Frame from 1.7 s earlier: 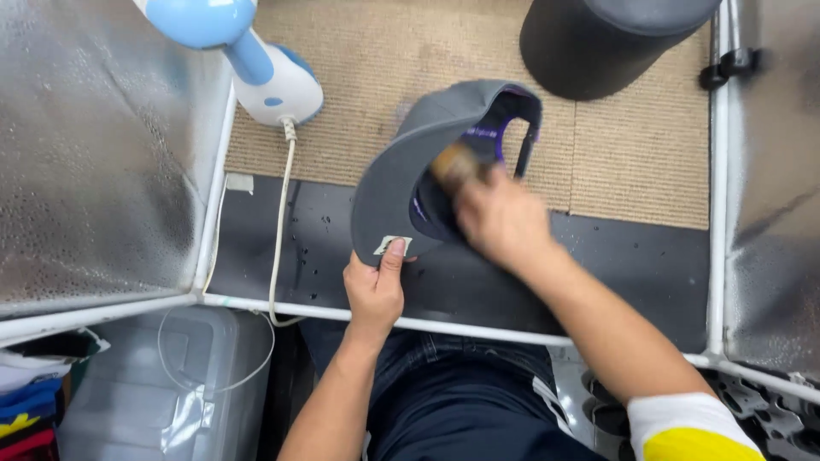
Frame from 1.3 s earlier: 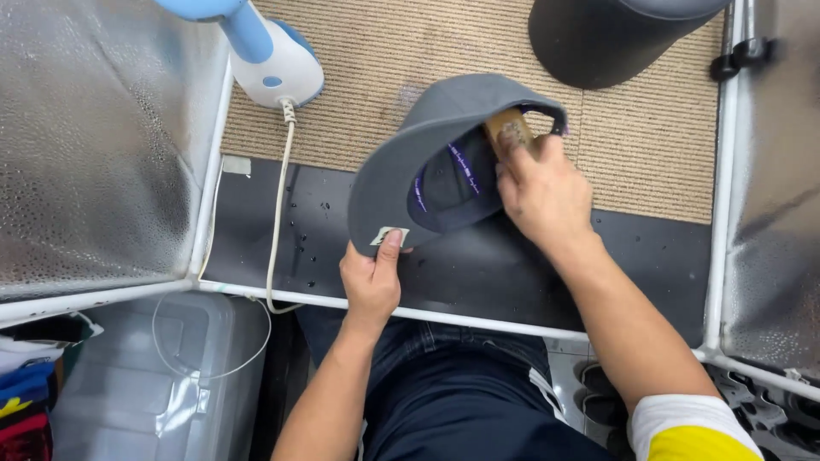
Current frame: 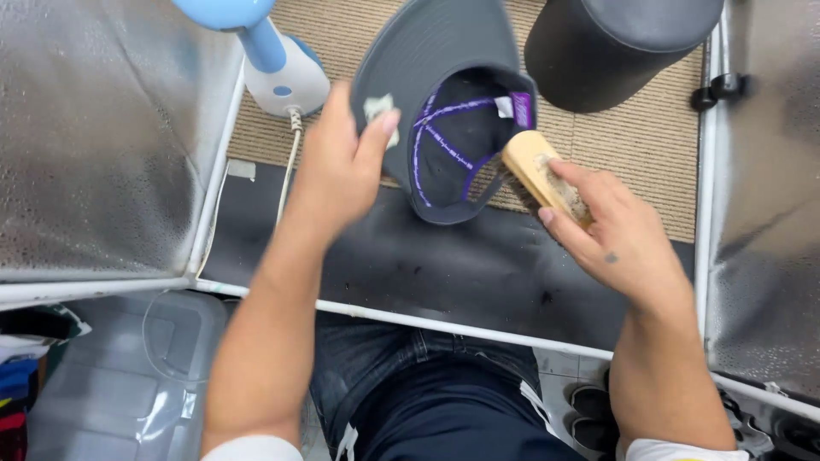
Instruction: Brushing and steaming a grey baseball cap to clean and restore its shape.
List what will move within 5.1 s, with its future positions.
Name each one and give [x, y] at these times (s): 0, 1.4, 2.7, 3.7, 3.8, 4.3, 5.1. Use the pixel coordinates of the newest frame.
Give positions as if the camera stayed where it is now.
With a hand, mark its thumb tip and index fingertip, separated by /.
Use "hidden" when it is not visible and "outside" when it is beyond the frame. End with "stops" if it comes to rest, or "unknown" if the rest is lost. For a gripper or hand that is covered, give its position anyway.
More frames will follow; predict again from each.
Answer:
grey baseball cap with purple lining: [448, 105] [492, 120] [497, 109] [476, 123] [477, 117] [512, 118] [494, 125]
wooden bristle brush: [547, 179] [461, 201] [463, 167] [441, 198] [471, 142] [464, 196] [494, 179]
left hand: [389, 114]/[377, 102] [448, 95]/[443, 79] [453, 94]/[443, 81] [436, 99]/[424, 89] [441, 99]/[427, 87] [505, 93]/[504, 89] [481, 99]/[485, 85]
right hand: [548, 217]/[555, 167] [486, 227]/[450, 193] [476, 194]/[464, 152] [465, 221]/[442, 186] [473, 175]/[487, 152] [469, 217]/[461, 186] [501, 213]/[499, 175]

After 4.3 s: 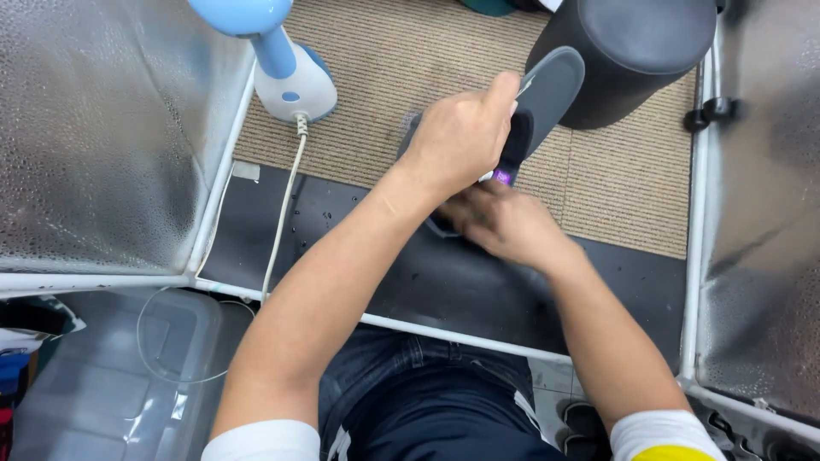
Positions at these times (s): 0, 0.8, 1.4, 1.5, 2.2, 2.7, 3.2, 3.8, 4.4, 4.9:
grey baseball cap with purple lining: [510, 131] [492, 137] [499, 150] [498, 154] [516, 152] [504, 154] [510, 156] [507, 153] [497, 147] [491, 151]
wooden bristle brush: [461, 205] [491, 189] [467, 206] [451, 221] [473, 206] [502, 194] [467, 221] [486, 184] [479, 170] [457, 213]
left hand: [504, 107]/[502, 103] [480, 112]/[485, 99] [491, 128]/[487, 116] [487, 126]/[480, 115] [510, 122]/[509, 102] [502, 122]/[497, 99] [508, 126]/[505, 105] [500, 123]/[499, 107] [486, 117]/[482, 102] [483, 117]/[478, 94]
right hand: [466, 225]/[459, 195] [497, 222]/[496, 186] [469, 239]/[460, 202] [468, 250]/[453, 209] [469, 228]/[465, 187] [502, 233]/[504, 190] [487, 251]/[472, 212] [474, 201]/[466, 167] [468, 195]/[470, 153] [475, 245]/[459, 204]

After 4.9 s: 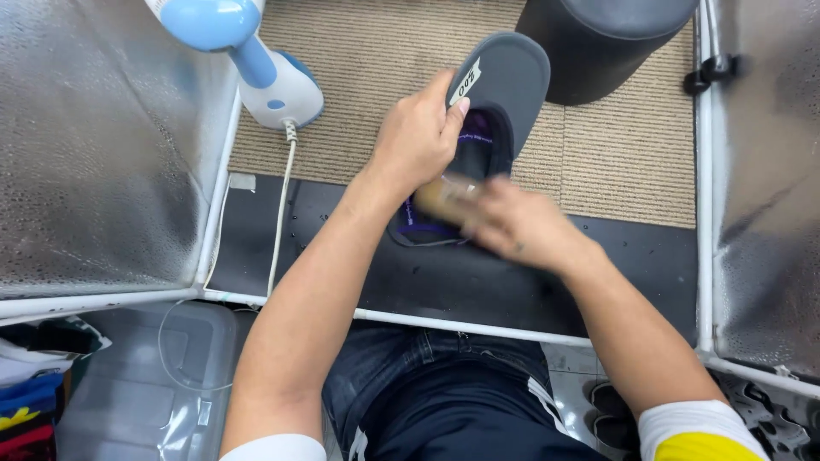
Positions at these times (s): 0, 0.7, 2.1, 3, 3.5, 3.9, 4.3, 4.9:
grey baseball cap with purple lining: [477, 136] [481, 132] [473, 128] [451, 122] [465, 118] [485, 129] [492, 133] [481, 138]
wooden bristle brush: [451, 202] [452, 199] [476, 143] [438, 166] [465, 150] [479, 155] [449, 235] [471, 234]
left hand: [464, 102]/[458, 79] [467, 105]/[468, 79] [456, 103]/[457, 83] [414, 103]/[417, 79] [438, 92]/[434, 75] [468, 102]/[459, 74] [477, 104]/[471, 80] [468, 101]/[461, 82]
right hand: [472, 232]/[453, 193] [457, 217]/[449, 186] [473, 180]/[478, 137] [451, 189]/[434, 155] [473, 180]/[466, 144] [471, 183]/[470, 138] [459, 263]/[432, 233] [490, 266]/[465, 229]

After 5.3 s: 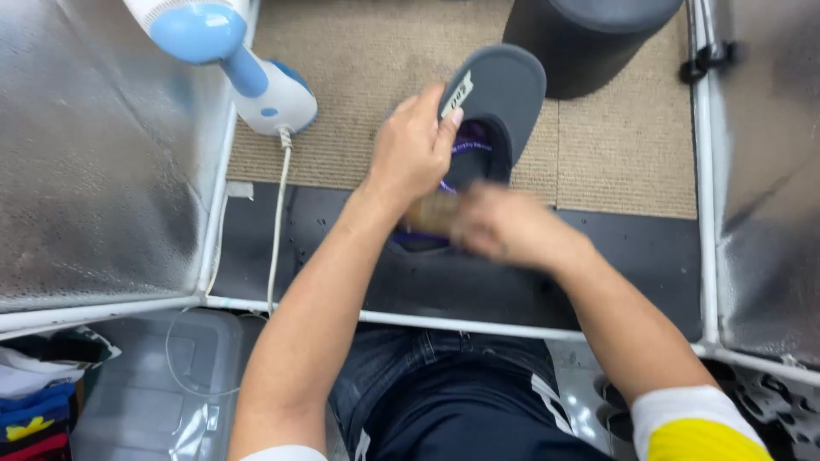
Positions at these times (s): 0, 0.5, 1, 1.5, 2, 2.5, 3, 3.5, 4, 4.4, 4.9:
grey baseball cap with purple lining: [474, 143] [439, 123] [430, 134] [396, 150] [408, 177] [429, 176] [429, 184] [433, 181] [434, 185] [430, 185] [442, 189]
wooden bristle brush: [438, 216] [447, 148] [411, 198] [473, 146] [437, 163] [437, 192] [464, 157] [480, 142] [486, 188] [472, 144] [501, 143]
left hand: [455, 114]/[448, 95] [395, 97]/[388, 69] [382, 116]/[378, 96] [377, 217]/[342, 188] [394, 253]/[390, 237] [410, 260]/[410, 250] [418, 266]/[425, 263] [417, 263]/[426, 259] [415, 266]/[424, 268] [418, 268]/[425, 271] [422, 267]/[427, 269]
right hand: [457, 235]/[449, 224] [463, 185]/[451, 146] [427, 222]/[409, 186] [490, 164]/[494, 129] [450, 189]/[453, 173] [446, 221]/[450, 198] [467, 198]/[465, 155] [476, 175]/[479, 134] [497, 224]/[484, 180] [472, 186]/[468, 141] [495, 172]/[501, 133]

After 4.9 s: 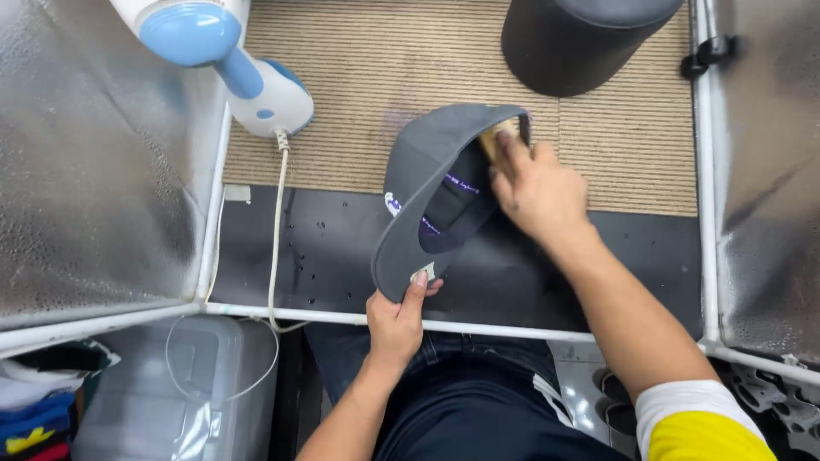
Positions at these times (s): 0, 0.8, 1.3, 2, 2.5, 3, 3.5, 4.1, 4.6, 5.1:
grey baseball cap with purple lining: [443, 195] [437, 200] [413, 199] [453, 135] [460, 141] [467, 138] [465, 148] [455, 160] [460, 158] [450, 188]
wooden bristle brush: [502, 147] [491, 165] [467, 173] [462, 139] [439, 193] [426, 192] [482, 167] [457, 173] [486, 109] [484, 128]
left hand: [423, 274]/[429, 275] [426, 277]/[436, 272] [391, 271]/[356, 252] [410, 216]/[413, 207] [413, 216]/[416, 210] [414, 218]/[417, 215] [418, 216]/[420, 211] [411, 203]/[408, 184] [436, 254]/[444, 248] [417, 260]/[419, 257]
right hand: [496, 176]/[502, 136] [485, 188]/[486, 143] [471, 206]/[470, 166] [472, 144]/[469, 110] [444, 195]/[439, 173] [442, 198]/[432, 172] [490, 186]/[494, 171] [457, 199]/[449, 162] [490, 144]/[489, 106] [489, 153]/[488, 140]

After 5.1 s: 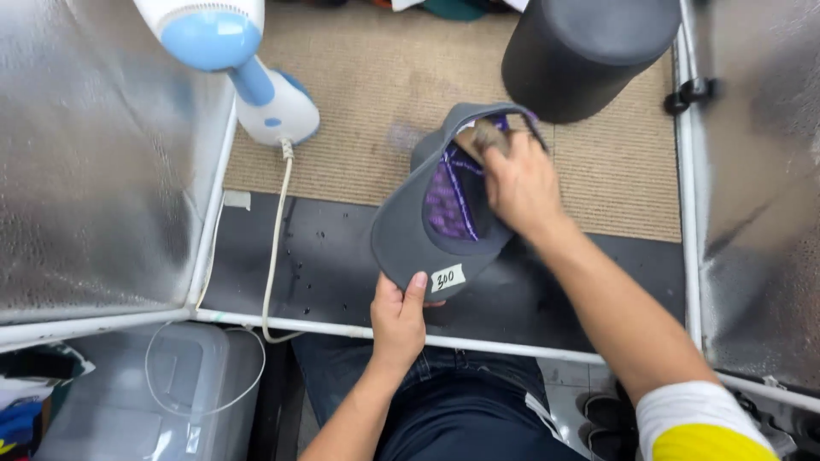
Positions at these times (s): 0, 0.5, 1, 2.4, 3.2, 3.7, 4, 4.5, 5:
grey baseball cap with purple lining: [452, 201] [452, 202] [452, 210] [427, 187] [455, 138] [470, 149] [483, 150] [463, 154] [438, 160]
wooden bristle brush: [484, 146] [464, 173] [454, 232] [465, 183] [432, 199] [446, 213] [457, 234] [454, 189] [520, 183]
left hand: [418, 270]/[419, 267] [415, 278]/[413, 271] [409, 286]/[406, 279] [331, 216]/[320, 195] [405, 142]/[391, 155] [431, 139]/[438, 121] [460, 140]/[464, 118] [414, 137]/[419, 121] [394, 193]/[377, 194]
right hand: [489, 170]/[487, 157] [470, 205]/[471, 181] [457, 257]/[453, 232] [464, 219]/[472, 179] [449, 222]/[439, 205] [455, 249]/[444, 225] [470, 248]/[462, 231] [457, 228]/[456, 195] [530, 220]/[555, 132]

